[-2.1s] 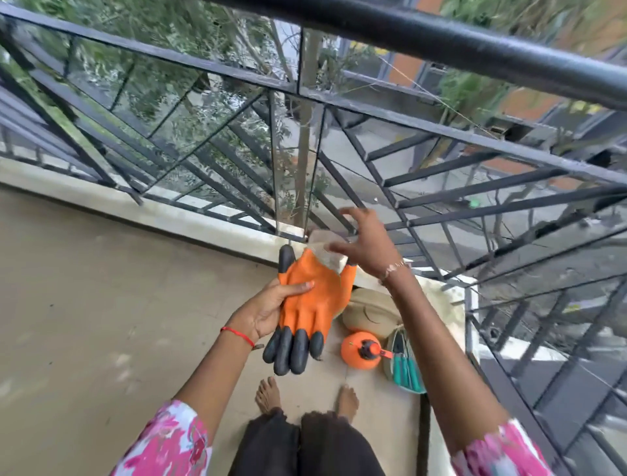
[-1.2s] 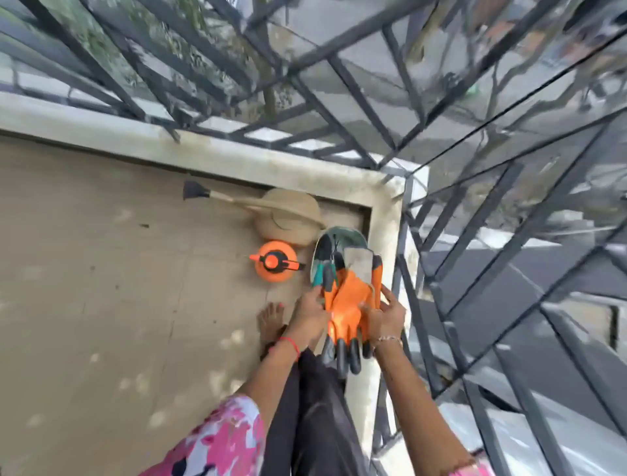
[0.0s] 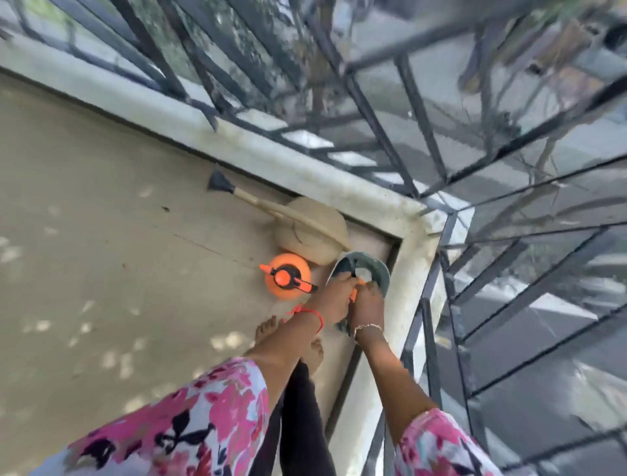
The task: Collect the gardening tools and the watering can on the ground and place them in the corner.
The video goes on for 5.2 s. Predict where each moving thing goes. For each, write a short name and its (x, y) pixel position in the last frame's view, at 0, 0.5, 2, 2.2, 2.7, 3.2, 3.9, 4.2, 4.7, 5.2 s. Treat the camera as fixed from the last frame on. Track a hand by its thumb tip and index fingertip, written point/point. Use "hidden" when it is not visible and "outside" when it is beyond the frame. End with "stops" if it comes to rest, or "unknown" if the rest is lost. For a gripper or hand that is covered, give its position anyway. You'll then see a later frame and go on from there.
left hand: (340, 298)/(354, 282) outside outside outside outside unknown
right hand: (355, 297)/(355, 290) (7, 227)/(32, 180) outside outside outside outside outside outside outside outside

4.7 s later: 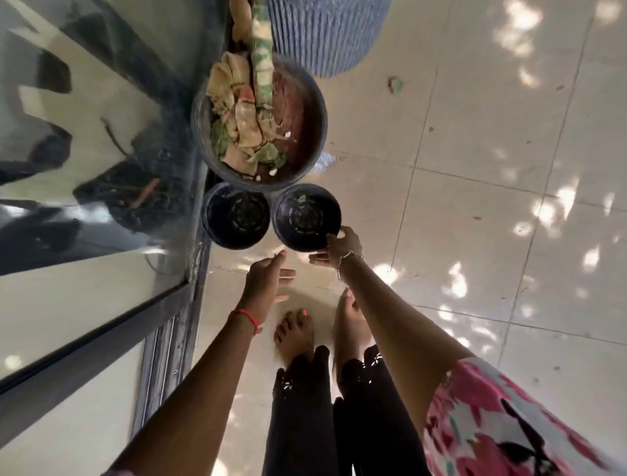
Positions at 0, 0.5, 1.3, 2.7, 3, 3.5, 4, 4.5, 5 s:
small black plastic pot: (306, 217) (390, 239) outside outside stops
small black plastic pot: (236, 215) (236, 215) (236, 215) (236, 215) (236, 215) (236, 215) (236, 215) (244, 218) (357, 304)
left hand: (283, 251)/(291, 260) (360, 246)/(355, 244) outside outside outside outside/(467, 456) (244, 356)/(243, 345) (229, 246)/(215, 234) (322, 314)/(332, 305)
right hand: (320, 239)/(335, 233) (411, 276)/(405, 267) outside outside outside outside (313, 332)/(322, 326) (273, 230)/(275, 227) (378, 344)/(372, 348)

